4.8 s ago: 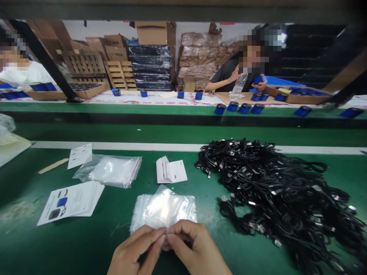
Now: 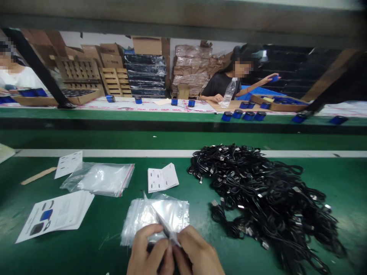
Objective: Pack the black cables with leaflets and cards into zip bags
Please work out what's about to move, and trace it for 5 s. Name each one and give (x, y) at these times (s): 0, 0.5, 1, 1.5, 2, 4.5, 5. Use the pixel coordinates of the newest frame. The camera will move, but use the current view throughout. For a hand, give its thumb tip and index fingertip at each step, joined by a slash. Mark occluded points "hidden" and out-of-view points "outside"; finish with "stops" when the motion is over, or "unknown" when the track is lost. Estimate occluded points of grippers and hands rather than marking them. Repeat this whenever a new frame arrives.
clear zip bag: (162, 221) (163, 225) (162, 210) (159, 211) (158, 211) (170, 251) (171, 255)
printed product leaflet: (160, 218) (161, 222) (161, 209) (157, 208) (156, 209) (170, 262) (171, 263)
coiled black cable: (220, 215) (220, 215) (224, 205) (210, 206) (198, 214) (167, 246) (168, 255)
right hand: (180, 249)/(169, 251) (177, 245)/(181, 241) (218, 203)/(214, 198) (214, 211)/(214, 198) (205, 220)/(198, 209) (168, 253)/(183, 259) (177, 235)/(179, 243)

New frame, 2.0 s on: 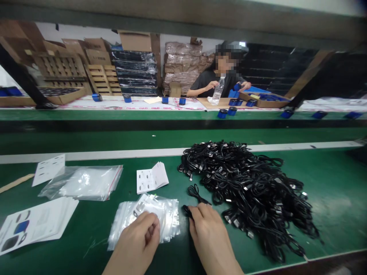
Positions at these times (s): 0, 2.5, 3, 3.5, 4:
clear zip bag: (147, 213) (158, 253) (158, 257) (164, 257) (163, 258)
printed product leaflet: (144, 211) (157, 264) (158, 265) (164, 265) (163, 265)
coiled black cable: (188, 212) (155, 247) (156, 257) (159, 264) (157, 266)
left hand: (157, 225)/(156, 238) (155, 232)/(155, 234) (155, 235)/(153, 249) (157, 235)/(149, 258) (158, 239)/(156, 254)
right hand: (194, 217)/(187, 207) (155, 255)/(171, 259) (164, 236)/(167, 243) (171, 233)/(175, 244) (171, 233)/(176, 245)

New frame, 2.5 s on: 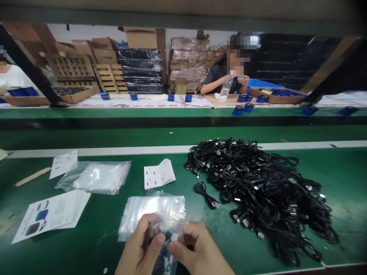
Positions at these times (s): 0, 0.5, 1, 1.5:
clear zip bag: (166, 246) (167, 250) (173, 251) (171, 251)
coiled black cable: (163, 241) (164, 250) (168, 256) (165, 259)
left hand: (163, 226)/(163, 228) (163, 229)/(161, 242) (165, 229)/(158, 250) (167, 233)/(165, 247)
right hand: (164, 248)/(179, 253) (173, 230)/(175, 238) (179, 228)/(183, 239) (179, 228)/(184, 240)

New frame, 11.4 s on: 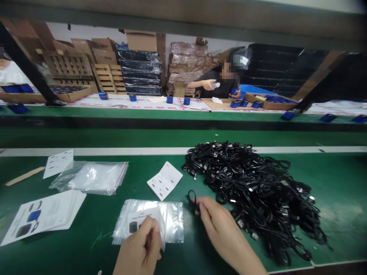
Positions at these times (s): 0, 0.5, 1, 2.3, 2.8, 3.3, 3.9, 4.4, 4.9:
coiled black cable: (194, 202) hidden hidden (158, 230) (152, 266) (151, 256) (154, 249) (146, 237) (151, 252)
printed product leaflet: (143, 222) (135, 228) (144, 221) (162, 236) (163, 274) (160, 272) (165, 268) (157, 258) (161, 268)
clear zip bag: (144, 224) (137, 229) (144, 224) (164, 236) (163, 269) (162, 263) (164, 261) (157, 249) (162, 258)
left hand: (159, 224)/(157, 244) (147, 226)/(146, 243) (157, 230)/(159, 239) (161, 264)/outside outside/(155, 263) unknown

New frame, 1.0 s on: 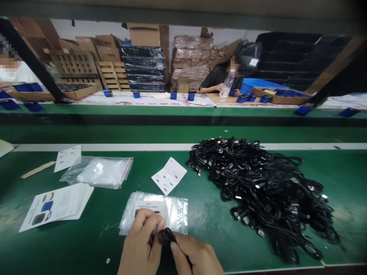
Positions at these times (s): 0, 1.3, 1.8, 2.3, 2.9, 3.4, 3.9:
coiled black cable: hidden (163, 223) (157, 257) (155, 248) (158, 241) (151, 230) (156, 244)
printed product leaflet: (149, 215) (167, 229) (167, 266) (165, 263) (169, 260) (162, 249) (166, 260)
clear zip bag: (149, 217) (168, 229) (167, 260) (167, 255) (168, 253) (162, 241) (166, 250)
left hand: (161, 224)/(164, 232) (165, 256)/(176, 268) (159, 270)/(160, 255) unknown

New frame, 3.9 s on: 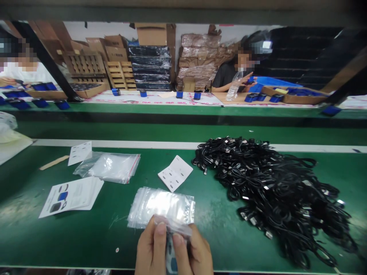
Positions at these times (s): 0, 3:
left hand: (163, 222)/(164, 228) (156, 202)/(152, 210)
right hand: (175, 232)/(172, 235) outside

